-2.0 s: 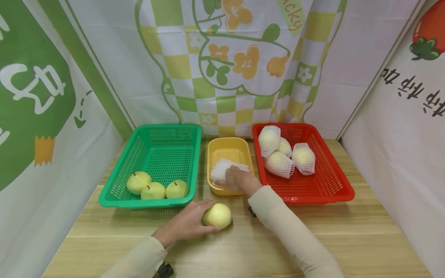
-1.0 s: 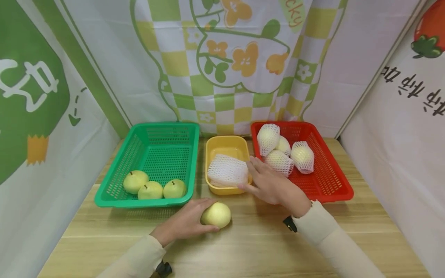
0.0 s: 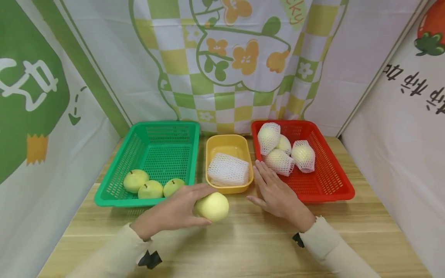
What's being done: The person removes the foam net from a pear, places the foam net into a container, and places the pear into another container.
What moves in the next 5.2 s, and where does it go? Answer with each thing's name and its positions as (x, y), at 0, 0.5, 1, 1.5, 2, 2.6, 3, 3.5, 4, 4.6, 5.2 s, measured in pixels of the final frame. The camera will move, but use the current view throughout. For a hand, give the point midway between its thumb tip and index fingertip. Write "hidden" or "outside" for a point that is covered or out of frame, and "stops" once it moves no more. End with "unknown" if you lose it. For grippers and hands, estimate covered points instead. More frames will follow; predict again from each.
yellow-green pear: (213, 207) (179, 167) (163, 168) (166, 171) stops
left hand: (209, 205) (175, 169) (160, 168) (164, 173) (165, 173) (169, 166) (183, 180) (197, 190) (198, 191) unknown

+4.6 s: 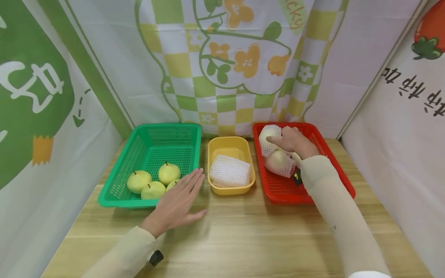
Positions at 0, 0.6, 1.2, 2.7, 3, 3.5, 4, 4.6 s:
yellow-green pear: (270, 138) (269, 137) (267, 135) (245, 180) (238, 202) (236, 216) stops
white foam net: (269, 140) (268, 138) (267, 133) (243, 181) (235, 202) (233, 216) stops
right hand: (266, 142) (263, 135) (261, 136) (238, 180) (231, 200) (230, 213) stops

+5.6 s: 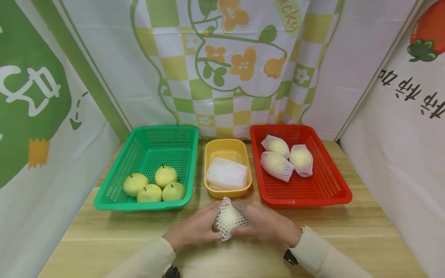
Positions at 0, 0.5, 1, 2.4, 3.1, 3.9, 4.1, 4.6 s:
yellow-green pear: (229, 219) (220, 220) (212, 222) stops
white foam net: (230, 219) (231, 219) (241, 219) (218, 148) (220, 160) (227, 158) stops
left hand: (221, 215) (218, 217) (209, 218) stops
right hand: (221, 217) (225, 218) (237, 217) (220, 151) (223, 161) (230, 149) (232, 153) (244, 176)

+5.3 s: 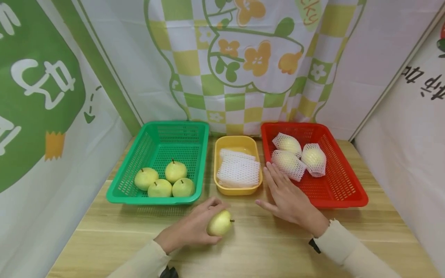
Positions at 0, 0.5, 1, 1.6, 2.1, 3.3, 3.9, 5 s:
yellow-green pear: (218, 223) (189, 173) (161, 145) (158, 157) (161, 162) stops
left hand: (220, 219) (190, 173) (160, 145) (158, 154) (159, 161) (202, 183) (205, 192) (205, 191)

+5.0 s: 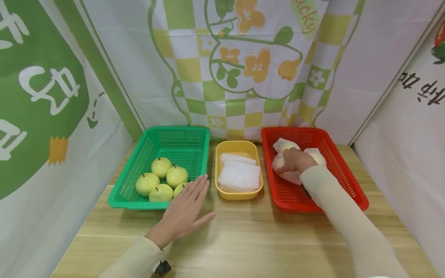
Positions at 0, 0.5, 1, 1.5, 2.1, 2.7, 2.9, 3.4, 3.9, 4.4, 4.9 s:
yellow-green pear: (285, 166) (285, 165) (285, 150) (268, 155) (239, 212) (240, 220) (240, 221) (243, 221) (241, 223) (229, 222) (223, 224)
white foam net: (286, 168) (284, 167) (283, 150) (266, 155) (236, 212) (238, 220) (238, 221) (242, 221) (240, 222) (239, 222) (250, 224)
right hand: (274, 168) (273, 167) (276, 155) (260, 158) (231, 210) (231, 217) (232, 217) (232, 216) (231, 218) (228, 221) (243, 227)

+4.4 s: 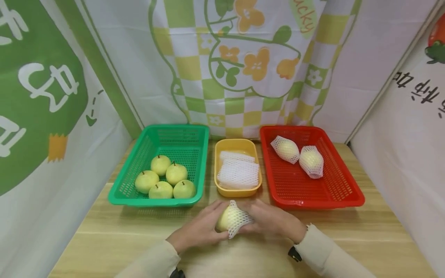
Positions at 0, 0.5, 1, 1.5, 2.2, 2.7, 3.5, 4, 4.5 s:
yellow-green pear: (228, 219) (223, 220) (222, 221) (222, 220) (222, 222) (222, 221) (222, 221) (222, 220) (220, 208)
white foam net: (238, 219) (249, 221) (262, 186) (232, 143) (229, 154) (235, 153) (238, 147) stops
right hand: (227, 218) (242, 223) (255, 186) (234, 146) (228, 156) (220, 148) (253, 174) (255, 184) unknown

